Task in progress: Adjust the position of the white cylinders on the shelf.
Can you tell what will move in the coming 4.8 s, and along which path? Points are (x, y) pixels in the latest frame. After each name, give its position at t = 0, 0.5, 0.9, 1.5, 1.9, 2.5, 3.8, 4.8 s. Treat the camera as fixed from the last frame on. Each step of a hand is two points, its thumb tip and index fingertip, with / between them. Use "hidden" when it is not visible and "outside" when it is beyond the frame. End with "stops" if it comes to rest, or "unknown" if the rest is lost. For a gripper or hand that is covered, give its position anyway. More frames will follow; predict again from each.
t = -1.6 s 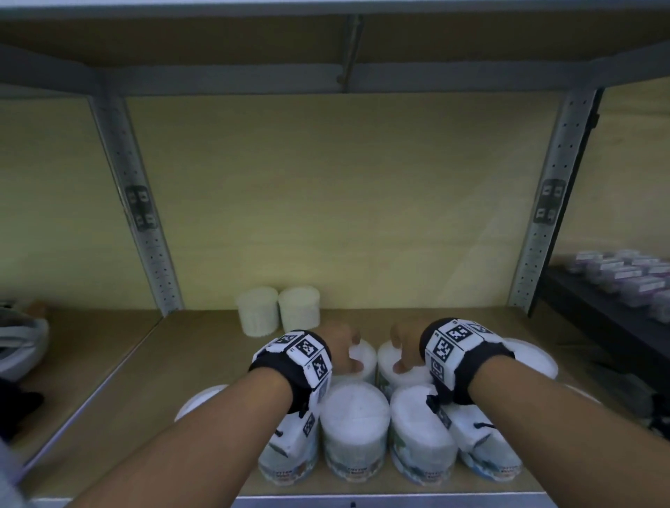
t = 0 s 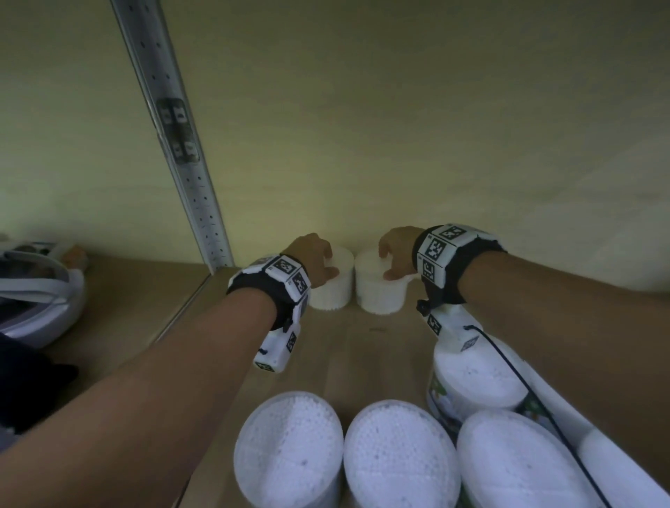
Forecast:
left hand: (338, 267)/(326, 251) (337, 268)/(326, 252) (337, 268)/(326, 253) (337, 268)/(326, 253) (337, 268)/(326, 252) (336, 268)/(327, 253) (329, 258)/(337, 242) (339, 265)/(329, 251)
right hand: (387, 273)/(394, 255) (370, 268)/(388, 252) (387, 269)/(373, 250) (379, 269)/(374, 246) (364, 268)/(381, 249) (383, 272)/(372, 251) stops

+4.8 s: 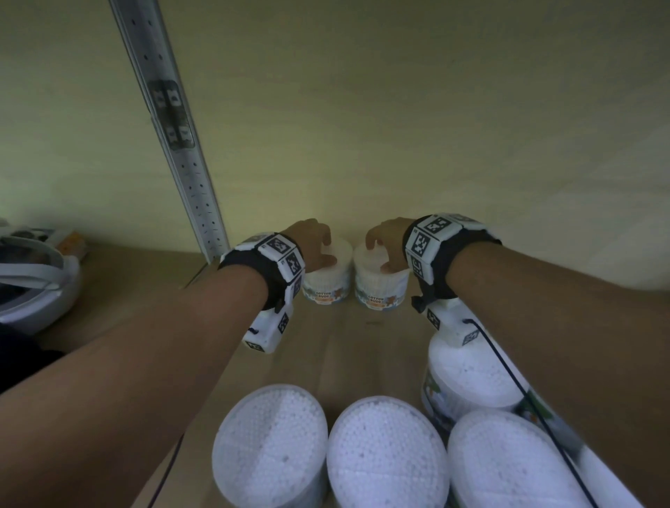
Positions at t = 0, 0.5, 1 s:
white cylindrical cotton swab tub: (327, 274) (326, 274) (321, 303)
white cylindrical cotton swab tub: (381, 279) (381, 279) (382, 305)
left hand: (336, 256)/(326, 241) (327, 257)/(332, 240) (325, 281)/(326, 260)
right hand: (380, 265)/(371, 240) (379, 266)/(370, 239) (385, 294)/(373, 263)

